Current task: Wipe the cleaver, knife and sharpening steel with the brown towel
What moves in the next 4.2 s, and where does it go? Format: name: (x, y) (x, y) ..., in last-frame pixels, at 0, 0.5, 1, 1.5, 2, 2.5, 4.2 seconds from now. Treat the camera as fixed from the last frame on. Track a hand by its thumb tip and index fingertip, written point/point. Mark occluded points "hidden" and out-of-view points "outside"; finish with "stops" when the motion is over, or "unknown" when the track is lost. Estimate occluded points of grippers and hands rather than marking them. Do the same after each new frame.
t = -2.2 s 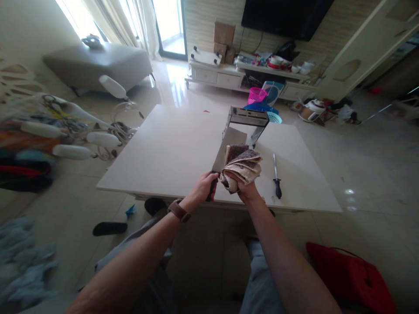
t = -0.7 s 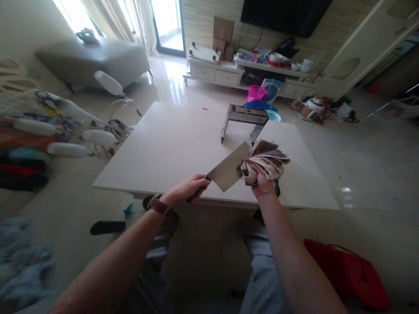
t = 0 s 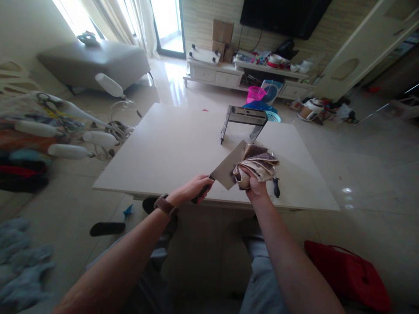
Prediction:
steel cleaver with black handle: (227, 167) (229, 170) (230, 158) (229, 176) (225, 158) (226, 159) (226, 176)
folded brown towel: (255, 166) (261, 164) (247, 166) (263, 166) (240, 168) (242, 168) hidden
left hand: (215, 182)/(209, 188) (216, 184)/(210, 190) (221, 179)/(216, 185) (217, 189)/(210, 193) (217, 178)/(214, 186) (217, 180)/(213, 186) (208, 175)/(204, 192)
right hand: (241, 167)/(248, 162) (246, 164)/(251, 161) (232, 169)/(239, 164) (248, 164)/(253, 162) (228, 169)/(232, 166) (227, 170)/(233, 166) unknown

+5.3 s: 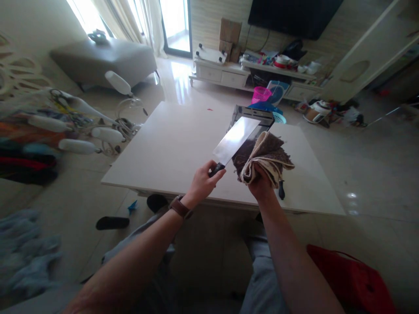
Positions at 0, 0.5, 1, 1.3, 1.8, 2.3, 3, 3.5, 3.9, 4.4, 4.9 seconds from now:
steel cleaver with black handle: (234, 142) (238, 149) (237, 152) (231, 149) (232, 148) (232, 147) (242, 147) (243, 152) (239, 153) (241, 148) (244, 158)
folded brown towel: (264, 158) (253, 162) (249, 164) (259, 162) (252, 164) (253, 163) (255, 162) (254, 163) (253, 164) (254, 160) (257, 169)
left hand: (225, 171)/(217, 173) (229, 180)/(222, 178) (231, 188)/(227, 189) (229, 182)/(222, 183) (227, 184)/(225, 185) (228, 182)/(226, 183) (228, 186)/(226, 186) (229, 188)/(227, 189) (225, 190)/(223, 191) (234, 187)/(234, 185) (241, 194)/(239, 194)
right hand: (251, 163)/(253, 162) (238, 166)/(242, 162) (235, 166)/(239, 162) (245, 163)/(249, 159) (238, 165)/(243, 159) (239, 167)/(244, 160) (242, 164)/(245, 163) unknown

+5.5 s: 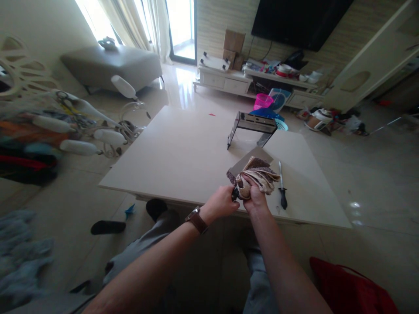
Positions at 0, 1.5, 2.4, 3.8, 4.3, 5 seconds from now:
left hand: (235, 204)/(239, 201) (236, 204)/(239, 201) (239, 205)/(240, 202) (229, 198)/(228, 199) (226, 200)/(225, 200) (232, 203)/(228, 202)

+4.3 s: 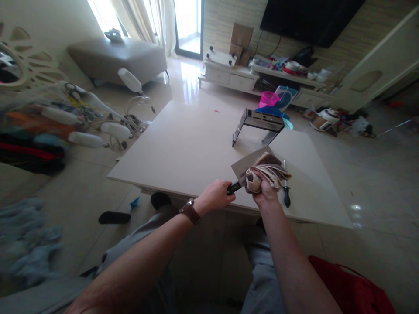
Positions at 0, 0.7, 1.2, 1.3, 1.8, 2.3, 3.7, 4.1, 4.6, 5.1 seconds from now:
folded brown towel: (268, 172) (260, 174) (260, 174) (260, 174) (260, 175) (260, 176) (259, 176) (259, 176) (284, 171) (288, 174)
right hand: (253, 171)/(257, 168) (246, 173)/(250, 171) (246, 173)/(250, 171) (246, 173)/(249, 171) (245, 173)/(249, 171) (246, 173)/(249, 172) (245, 174)/(248, 172) (245, 174)/(248, 172) (267, 168)/(271, 166) (273, 168)/(278, 166)

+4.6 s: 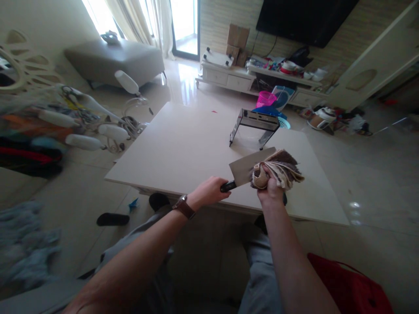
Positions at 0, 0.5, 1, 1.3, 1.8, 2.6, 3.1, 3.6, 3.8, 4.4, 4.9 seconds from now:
steel cleaver with black handle: (247, 168) (245, 171) (244, 170) (243, 170) (242, 171) (243, 168) (243, 165) (243, 161) stops
folded brown towel: (278, 169) (282, 172) (283, 172) (284, 172) (283, 172) (280, 170) (282, 169) (271, 168) (267, 168) (254, 170) (254, 170)
left hand: (229, 193)/(224, 194) (221, 191)/(218, 193) (219, 190)/(217, 193) (217, 189)/(214, 192) (215, 189)/(214, 192) (221, 190)/(217, 191) (223, 190)/(219, 190) (223, 188)/(218, 189) (224, 187)/(219, 190) (227, 189)/(225, 192) (226, 189)/(225, 192)
right hand: (261, 167)/(265, 164) (268, 167)/(272, 165) (268, 166)/(272, 164) (270, 167)/(274, 164) (269, 166)/(273, 164) (267, 164)/(270, 163) (270, 163)/(272, 162) unknown

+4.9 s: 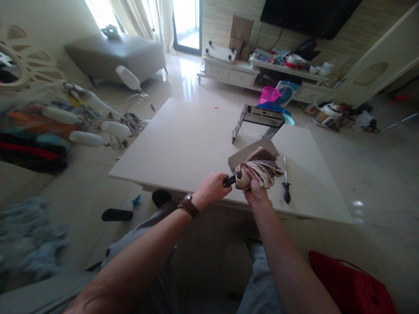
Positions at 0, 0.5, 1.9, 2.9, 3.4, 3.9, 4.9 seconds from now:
steel cleaver with black handle: (247, 157) (248, 154) (248, 156) (251, 163) (248, 166) (250, 161) (244, 165)
folded brown towel: (258, 167) (258, 168) (259, 168) (275, 167) (273, 169) (264, 171) (290, 167)
left hand: (229, 187)/(228, 189) (232, 187)/(230, 189) (231, 188)/(229, 191) (232, 191)/(230, 195) (229, 191)/(229, 194) (231, 190)/(229, 193) (211, 181)/(210, 185)
right hand: (243, 166)/(247, 164) (242, 168)/(247, 165) (243, 167)/(248, 165) (257, 166)/(264, 163) (256, 167)/(261, 165) (247, 169)/(251, 167) (272, 163)/(278, 161)

